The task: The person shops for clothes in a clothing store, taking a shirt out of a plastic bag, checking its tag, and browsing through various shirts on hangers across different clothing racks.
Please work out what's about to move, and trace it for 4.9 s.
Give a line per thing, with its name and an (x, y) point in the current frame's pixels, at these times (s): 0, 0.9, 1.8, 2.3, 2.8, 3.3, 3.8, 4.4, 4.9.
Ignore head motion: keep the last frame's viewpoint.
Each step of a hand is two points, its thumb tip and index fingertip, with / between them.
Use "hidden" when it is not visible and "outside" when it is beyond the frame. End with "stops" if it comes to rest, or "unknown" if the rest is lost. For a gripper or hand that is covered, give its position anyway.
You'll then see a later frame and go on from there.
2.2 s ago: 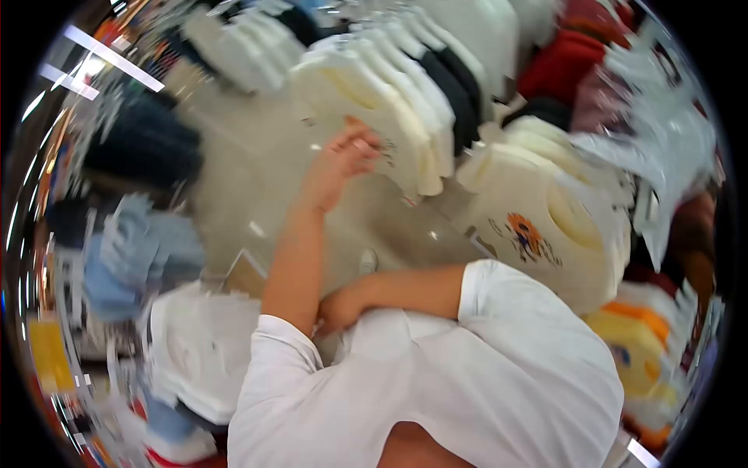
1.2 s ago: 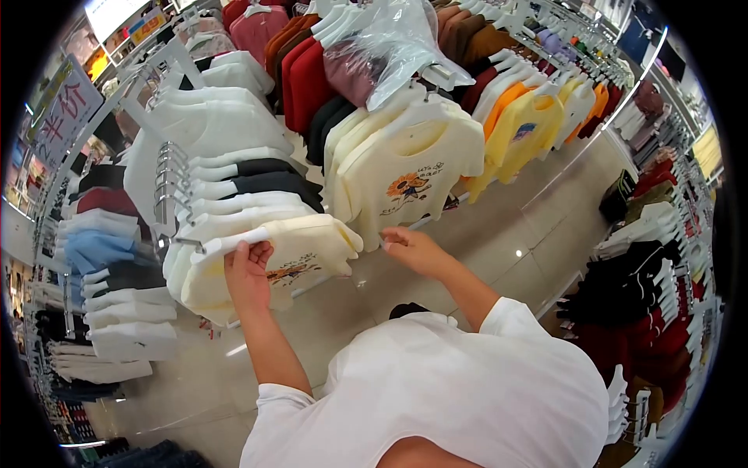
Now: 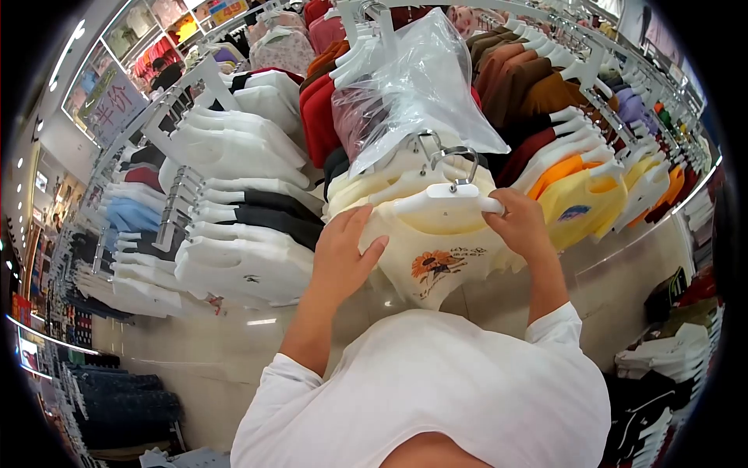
clear plastic bag: (411, 99) (411, 99) (411, 99) (418, 88) (449, 86) (470, 110) (474, 172) (543, 74) outside
maroon shirt with tags: (356, 117) (356, 117) (356, 117) (356, 117) (359, 85) (361, 55) (417, 116) (654, 113) (612, 218)
left hand: (378, 239)/(368, 209) (400, 221)/(390, 197) (393, 205)/(380, 184) (364, 152)/(355, 118) (327, 117)/(328, 90) (352, 70)/(333, 37) (475, 136)/(440, 68) outside outside
right hand: (487, 213)/(491, 201) (481, 213)/(481, 201) (473, 211)/(471, 199) (474, 113)/(471, 111) (526, 65)/(503, 59) (422, 59)/(400, 36) (497, 79)/(485, 60) (631, 138)/(624, 121) (618, 222)/(629, 210)

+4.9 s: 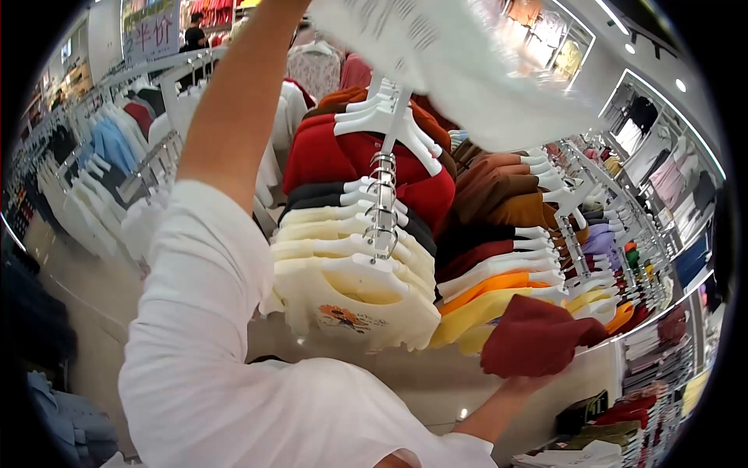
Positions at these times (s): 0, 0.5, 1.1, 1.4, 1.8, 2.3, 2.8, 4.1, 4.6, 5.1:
clear plastic bag: (462, 58) (438, 146) (455, 34) (432, 78) (429, 79) (441, 80) (428, 76) (428, 76) hidden hidden
maroon shirt with tags: (538, 337) (496, 336) (495, 359) (493, 360) (489, 356) (496, 389) (435, 436) (552, 431) (608, 402) (617, 384)
left hand: outside (374, 117)/(409, 72) (368, 29)/(398, 18) (357, 82)/(379, 45) (418, 59)/(415, 37) (411, 62)/(416, 44) (331, 457)/(393, 393) (553, 388)/(552, 389) (607, 396)/(612, 392) (626, 363)/(624, 366)
right hand: (541, 343)/(557, 334) (530, 335)/(521, 318) (525, 363)/(520, 347) (522, 367)/(518, 351) (515, 366)/(513, 349) (518, 401)/(520, 385) (461, 447)/(469, 427) (577, 456)/(573, 451) (628, 398)/(626, 393) (634, 394)/(634, 389)

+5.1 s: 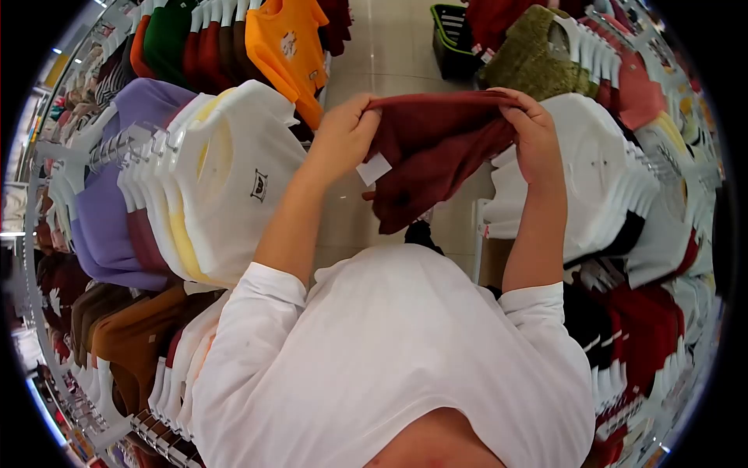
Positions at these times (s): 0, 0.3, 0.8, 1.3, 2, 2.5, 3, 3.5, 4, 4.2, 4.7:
maroon shirt with tags: (432, 150) (438, 66) (450, 8) outside outside outside outside outside outside outside outside
left hand: (375, 109)/(384, 111) (387, 1)/(390, 17) outside outside outside outside outside outside outside outside outside
right hand: (503, 104)/(488, 91) (502, 49)/(488, 43) (494, 6)/(486, 4) outside outside outside outside outside outside stops

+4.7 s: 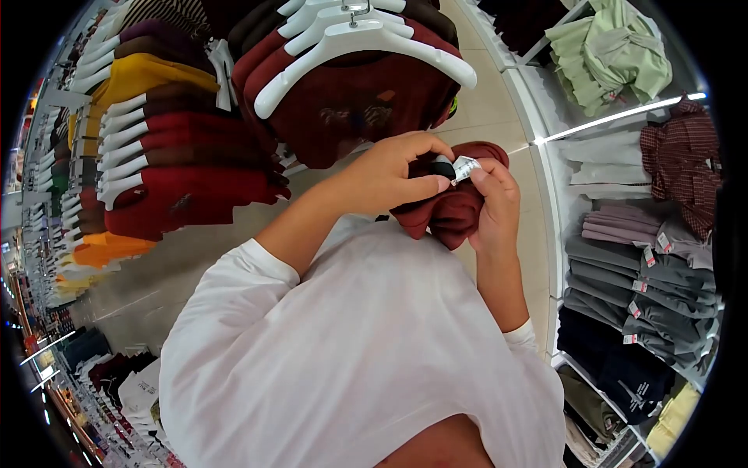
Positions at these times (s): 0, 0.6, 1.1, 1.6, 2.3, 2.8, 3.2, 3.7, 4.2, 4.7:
maroon shirt with tags: (450, 201) (393, 160) (329, 147) (288, 153) (302, 150) (296, 150) (300, 153) (306, 156) stops
left hand: (440, 186)/(449, 162) (373, 146)/(388, 126) (315, 139)/(311, 106) (269, 119)/(285, 109) (277, 114)/(290, 114) (274, 114)/(282, 116) (279, 120)/(292, 115) (287, 123)/(296, 116) (295, 122)/(300, 121) (291, 128)/(295, 121)
right hand: (475, 169)/(463, 169) (414, 126)/(406, 135) (338, 111)/(339, 120) (296, 110)/(289, 104) (313, 114)/(315, 108) (310, 115)/(312, 111) (302, 119)/(314, 114) (316, 126)/(316, 117) (325, 129)/(318, 112) (321, 123)/(313, 107)

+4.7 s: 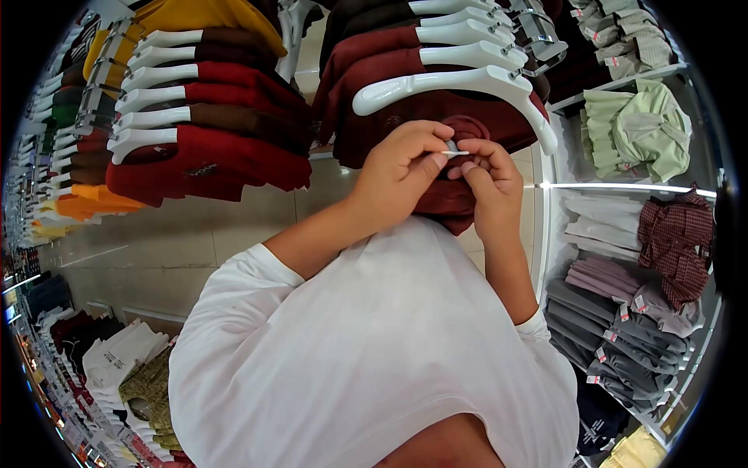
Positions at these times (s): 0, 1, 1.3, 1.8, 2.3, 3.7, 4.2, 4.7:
maroon shirt with tags: (450, 190) (455, 187) (456, 194) (427, 164) (455, 176) (579, 215) (567, 192) (565, 220)
left hand: (442, 158)/(445, 151) (425, 156)/(429, 120) (440, 181)/(449, 165) (374, 114)/(381, 87) (361, 111)/(369, 82) (610, 226)/(609, 224) (578, 164)/(568, 117) (467, 183)/(444, 150)
right hand: (465, 162)/(460, 142) (491, 183)/(490, 156) (500, 191)/(498, 164) (480, 229)/(486, 195) (567, 226)/(566, 208) (542, 245)/(540, 223) (579, 223)/(576, 216) (608, 223)/(599, 215)

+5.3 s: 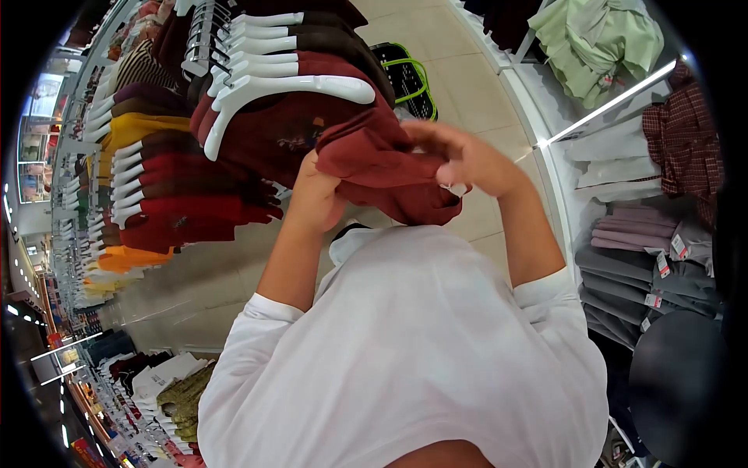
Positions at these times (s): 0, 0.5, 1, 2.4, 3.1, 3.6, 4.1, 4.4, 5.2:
maroon shirt with tags: (386, 164) (359, 178) (327, 209) (223, 227) (211, 194) (250, 203) (247, 211) (241, 210) (276, 211)
white plastic hanger: (257, 88) (257, 88) (257, 88) (278, 86) (308, 166) (315, 151) (280, 138) (254, 129) (264, 149)
left hand: (350, 159)/(363, 136) (289, 175)/(291, 160) (312, 199)/(278, 154) (194, 196)/(195, 196) (239, 177)/(230, 164) (250, 181)/(239, 149) (226, 177)/(213, 161) (220, 180)/(207, 165) (232, 190)/(223, 171)
right hand: (430, 169)/(406, 130) (400, 145)/(408, 157) (280, 188)/(293, 190) (312, 117)/(330, 105) (324, 195)/(333, 182) (332, 180)/(333, 159) (398, 135)/(376, 143) (325, 149)/(324, 146) (348, 166)/(341, 159)

